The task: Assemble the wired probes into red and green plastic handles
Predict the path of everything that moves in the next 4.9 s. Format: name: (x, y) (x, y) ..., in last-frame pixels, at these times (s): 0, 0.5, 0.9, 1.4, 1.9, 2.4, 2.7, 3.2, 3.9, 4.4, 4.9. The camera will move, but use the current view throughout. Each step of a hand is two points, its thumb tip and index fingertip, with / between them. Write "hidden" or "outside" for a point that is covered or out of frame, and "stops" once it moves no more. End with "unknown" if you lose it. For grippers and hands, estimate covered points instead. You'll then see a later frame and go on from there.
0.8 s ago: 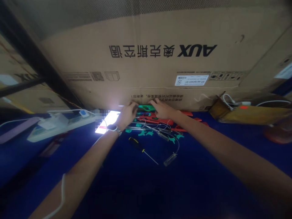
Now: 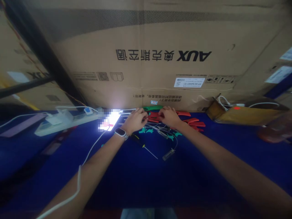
red plastic handle shell: (161, 116) (165, 109) (168, 116) (163, 122) (159, 120) (154, 117) (154, 118) (146, 120) stops
red plastic handle shell: (151, 117) (153, 115) (154, 108) (147, 100) (135, 116) (134, 119) (138, 123) (153, 136) (150, 143) stops
metal probe with white wires: hidden hidden hidden hidden hidden hidden hidden (146, 128) (150, 126) (147, 121) (144, 111)
left hand: (147, 119)/(146, 119) (152, 120)/(152, 121) (157, 106)/(154, 107) (149, 98)/(142, 99) (135, 116)/(129, 115) (132, 117)/(128, 117) (138, 127)/(136, 128) (136, 129)/(140, 125) (136, 128)/(138, 127) (135, 117)/(137, 114) (131, 111)/(132, 110)
right hand: (160, 117)/(159, 116) (167, 105)/(171, 107) (169, 113)/(171, 114) (163, 118)/(164, 118) (159, 117)/(159, 116) (153, 115)/(153, 114) (151, 111)/(151, 120) (148, 135)/(147, 136) (157, 130)/(158, 130) (155, 128)/(155, 123) (156, 118)/(157, 117)

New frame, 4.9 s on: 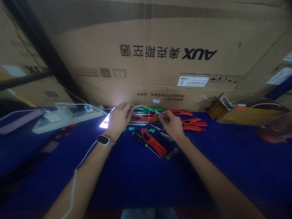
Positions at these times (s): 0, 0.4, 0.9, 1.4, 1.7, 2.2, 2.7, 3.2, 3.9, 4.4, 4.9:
metal probe with white wires: (147, 109) (148, 108) (146, 112) (147, 110) (147, 112) (147, 112) (145, 112) (144, 113) (145, 123) (147, 126) (148, 127)
left hand: (134, 109)/(135, 108) (137, 110)/(136, 111) (146, 116)/(143, 113) (148, 116)/(149, 113) (145, 119)/(145, 118) (142, 118)/(141, 120) (141, 115)/(140, 118) (141, 115)/(140, 117) (136, 120)/(139, 118) (140, 126)/(140, 132) (144, 124)/(142, 131)
right hand: (159, 118)/(159, 116) (161, 107)/(159, 109) (162, 110)/(158, 114) (161, 113)/(161, 116) (158, 113)/(157, 117) (161, 109)/(158, 112) (158, 113)/(156, 116) (158, 114)/(155, 117) (155, 129)/(156, 127) (155, 133)/(155, 132) (155, 136)/(150, 133)

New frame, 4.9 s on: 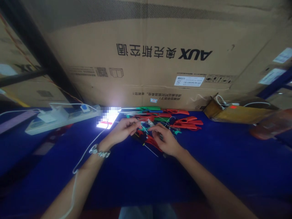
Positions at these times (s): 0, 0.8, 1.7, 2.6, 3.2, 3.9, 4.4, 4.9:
metal probe with white wires: (146, 126) (144, 129) (144, 129) (147, 129) (146, 130) (152, 132) (151, 134) (150, 135)
left hand: (142, 123)/(139, 130) (134, 115)/(138, 129) (138, 118)/(138, 132) (146, 131)/(143, 139) (142, 126)/(138, 137) (150, 130)/(142, 138) (151, 131)/(144, 138) (147, 132)/(144, 133)
right hand: (152, 135)/(148, 132) (153, 137)/(157, 142) (154, 136)/(159, 142) (154, 138)/(157, 142) (151, 138)/(152, 137) (159, 139)/(163, 140) (149, 140)/(151, 139) (150, 140)/(151, 139)

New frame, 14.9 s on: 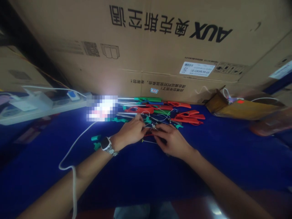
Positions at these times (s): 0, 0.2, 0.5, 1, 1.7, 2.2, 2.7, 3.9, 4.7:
red plastic handle shell: (149, 133) (149, 134) (149, 134) (150, 134) (149, 134) (149, 135) (148, 133) (149, 120) (149, 115)
metal probe with white wires: (151, 127) (151, 127) (151, 127) (151, 127) (152, 128) (151, 128) (150, 126) (147, 114) (145, 114)
left hand: (148, 127)/(144, 132) (147, 128)/(144, 132) (147, 128)/(144, 131) (148, 128)/(145, 130) (150, 130)/(146, 133) (151, 133)/(145, 136) (147, 128)/(145, 123) (150, 118)/(148, 117) (149, 118)/(147, 118)
right hand: (156, 136)/(150, 134) (156, 137)/(150, 134) (156, 138)/(149, 134) (158, 138)/(149, 134) (158, 138)/(150, 133) (157, 138)/(150, 134) (155, 135)/(150, 134) (152, 123)/(148, 122) (148, 120)/(151, 121)

